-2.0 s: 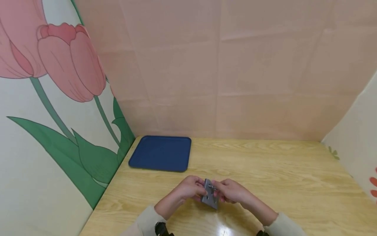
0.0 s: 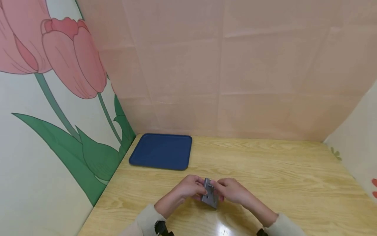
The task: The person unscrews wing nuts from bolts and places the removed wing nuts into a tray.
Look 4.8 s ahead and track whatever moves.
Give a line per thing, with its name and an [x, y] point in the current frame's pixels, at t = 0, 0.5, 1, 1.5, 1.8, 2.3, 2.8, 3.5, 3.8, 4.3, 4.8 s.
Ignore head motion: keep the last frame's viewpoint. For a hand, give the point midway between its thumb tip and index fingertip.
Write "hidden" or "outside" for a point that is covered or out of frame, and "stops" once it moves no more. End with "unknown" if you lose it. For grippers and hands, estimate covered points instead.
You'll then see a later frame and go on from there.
right hand: [220, 189] [225, 187] [223, 182] [224, 183] [223, 184] [223, 184] [221, 185] [220, 184] [224, 180] [222, 184] [222, 188]

